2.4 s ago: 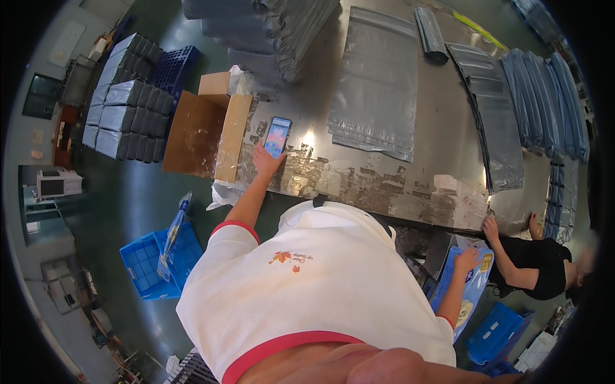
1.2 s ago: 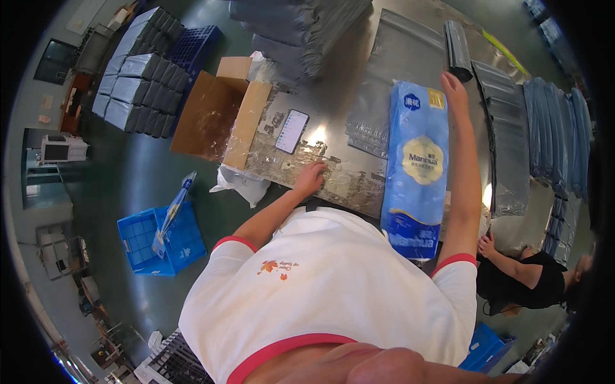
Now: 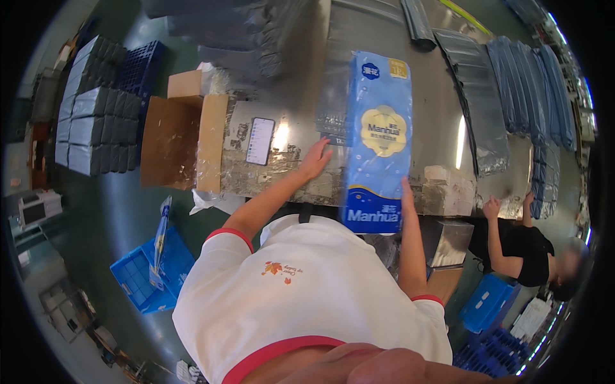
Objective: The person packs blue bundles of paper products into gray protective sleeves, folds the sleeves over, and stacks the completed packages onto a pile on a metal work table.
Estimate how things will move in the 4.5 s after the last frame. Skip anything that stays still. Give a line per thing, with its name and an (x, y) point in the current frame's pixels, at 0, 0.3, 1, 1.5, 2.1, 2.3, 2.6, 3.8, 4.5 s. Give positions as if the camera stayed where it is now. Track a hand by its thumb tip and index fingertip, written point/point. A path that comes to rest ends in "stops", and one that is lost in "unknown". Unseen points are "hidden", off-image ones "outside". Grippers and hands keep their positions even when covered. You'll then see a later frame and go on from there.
blue Manhua paper pack: (379, 142) (366, 145) (359, 162) (360, 163) (360, 163) (360, 163) (360, 163) hidden hidden
gray plastic sleeve: (356, 46) (356, 46) (356, 46) (364, 66) (366, 64) (365, 67) (363, 119) (356, 92) (352, 92)
left hand: (328, 149)/(324, 137) (344, 86)/(335, 77) (335, 79)/(342, 83) (333, 107)/(339, 95) (323, 97)/(322, 93) (323, 103)/(320, 102) (307, 182)/(306, 180) (292, 163)/(290, 163) (278, 202)/(279, 203)
right hand: (405, 177)/(396, 176) (375, 189)/(377, 184) (394, 152)/(395, 149) (390, 108)/(391, 109) (391, 120)/(391, 120) (386, 133)/(386, 134) (378, 203)/(379, 204) (376, 175)/(372, 179) (375, 176)/(373, 176)

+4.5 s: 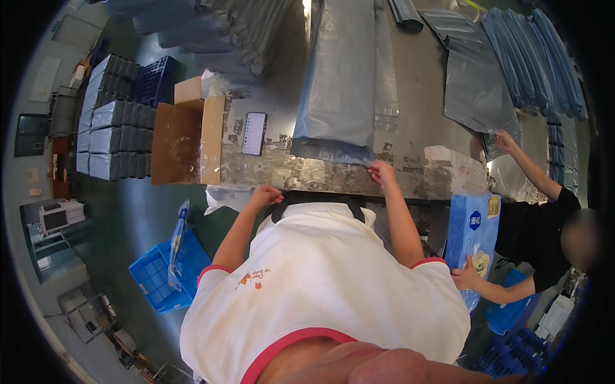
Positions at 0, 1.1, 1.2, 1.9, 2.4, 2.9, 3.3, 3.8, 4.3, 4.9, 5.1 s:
gray plastic sleeve: (338, 79) (343, 78) (343, 78) (343, 78) (343, 78) (343, 78) (343, 78) (341, 68) (343, 67) (337, 65) (340, 60)
left hand: (276, 192)/(277, 193) (170, 146)/(162, 139) (180, 146)/(168, 139) (191, 151)/(182, 156) (164, 124)/(176, 118) (140, 124)/(137, 118) (182, 142)/(181, 133) (301, 134)/(313, 128) (292, 133)/(295, 129) (304, 104)/(303, 102) (309, 89)/(314, 93)
right hand: (373, 161)/(371, 162) (389, 163)/(388, 161) (391, 163)/(390, 161) (398, 158)/(399, 153) (400, 160)/(402, 152) (396, 158)/(396, 152) (397, 155)/(401, 141) (368, 147)/(358, 139) (379, 144)/(378, 144) (369, 107)/(366, 107) (367, 98)/(360, 99)

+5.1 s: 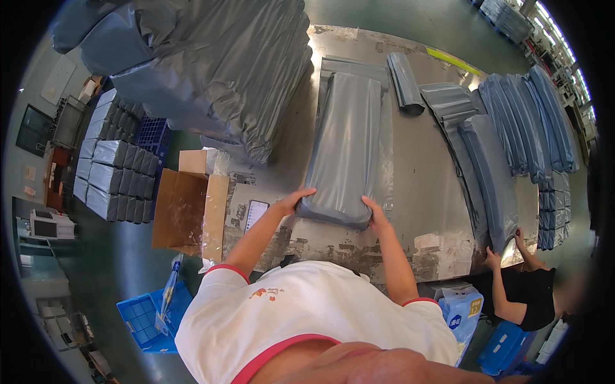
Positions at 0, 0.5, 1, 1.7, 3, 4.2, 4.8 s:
gray plastic sleeve: (344, 152) (309, 111) (313, 115) (314, 115) (308, 109) (312, 116) (308, 110)
gray plastic sleeve: hidden (361, 142) (365, 142) (370, 151) (359, 157) (391, 143) (391, 143)
stack of flat gray sleeves: (385, 144) (385, 144) (364, 144) (370, 153) (359, 158) (392, 145) (392, 145)
pile of gray wrapped packages: (207, 69) (207, 69) (207, 69) (207, 69) (207, 69) (207, 69) (183, 104)
left hand: (313, 188)/(318, 188) (271, 149)/(271, 151) (301, 202)/(300, 199) (336, 170)/(328, 150) (341, 114)/(334, 110) (224, 177)/(232, 182) (211, 140)/(225, 142)
right hand: (367, 197)/(360, 194) (327, 149)/(332, 149) (391, 169)/(397, 174) (394, 182)/(397, 188) (387, 88)/(394, 92) (325, 123)/(337, 118) (322, 119)/(336, 118)

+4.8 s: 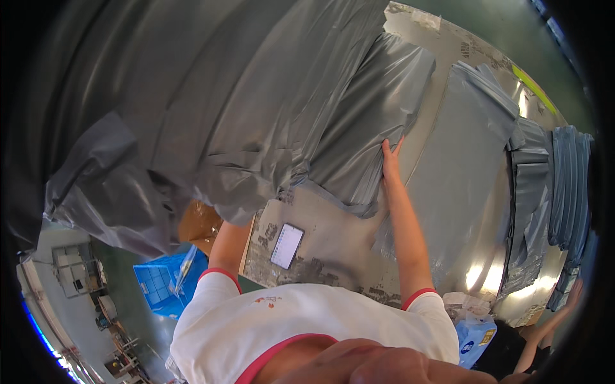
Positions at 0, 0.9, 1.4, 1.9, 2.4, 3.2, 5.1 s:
gray plastic sleeve: (372, 123) (358, 128) stops
pile of gray wrapped packages: (202, 101) (260, 134) stops
left hand: (241, 144)/(260, 142) (277, 192)/(277, 185) (300, 248)/(290, 227) (300, 251)/(279, 231) (277, 244)/(277, 238) (266, 255)/(258, 246) (215, 204)/(217, 202)
right hand: (388, 139)/(404, 136) (393, 176)/(402, 166) (372, 288)/(384, 278) (380, 296)/(393, 288) (389, 289)/(395, 286) (396, 276)/(400, 277) (395, 278)/(401, 282)

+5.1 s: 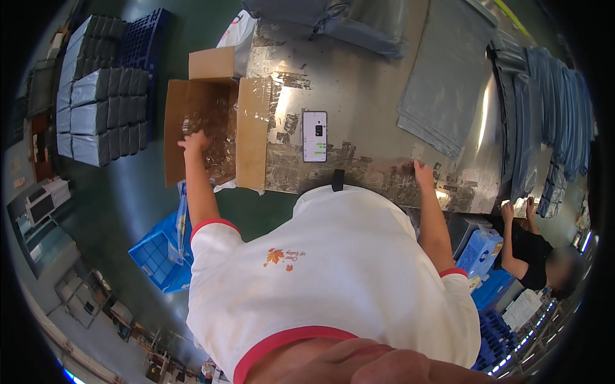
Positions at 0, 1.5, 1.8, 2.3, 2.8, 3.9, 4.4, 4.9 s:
smartphone: (314, 136) (314, 136) (314, 136) (314, 136) (314, 136) (316, 135) (307, 118) (300, 116)
blue Manhua paper pack: (479, 257) (479, 257) (479, 257) (479, 257) (479, 257) (479, 257) (479, 257) (488, 189)
left hand: (209, 124)/(208, 123) (325, 161)/(302, 138) stops
right hand: (415, 162)/(419, 167) (415, 161)/(419, 167) (416, 161)/(419, 167) (416, 160)/(420, 168) (416, 160)/(420, 167) (416, 160)/(420, 167) (414, 161)/(416, 166) (506, 215)/(508, 219)

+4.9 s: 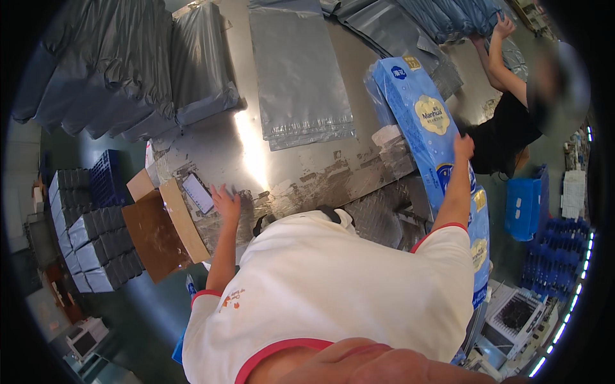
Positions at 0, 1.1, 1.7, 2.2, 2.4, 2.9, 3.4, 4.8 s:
blue Manhua paper pack: (426, 127) (357, 151) (302, 184) (305, 180) (305, 180) (305, 180) hidden hidden
gray plastic sleeve: (298, 75) (298, 75) (298, 75) (289, 59) (296, 65) (297, 82) (300, 136) (284, 129)
left hand: (237, 194)/(224, 184) (330, 196)/(317, 171) (272, 112)/(275, 101) (273, 108)/(274, 100) (274, 115)/(272, 110) (275, 158)/(274, 161) (296, 221)/(302, 213) (203, 204)/(201, 190)
right hand: (457, 133)/(465, 134) (383, 167)/(372, 162) (356, 170)/(360, 176) (340, 97)/(341, 94) (347, 112)/(348, 109) (347, 157)/(350, 156) (321, 222)/(314, 216) (346, 188)/(336, 179)

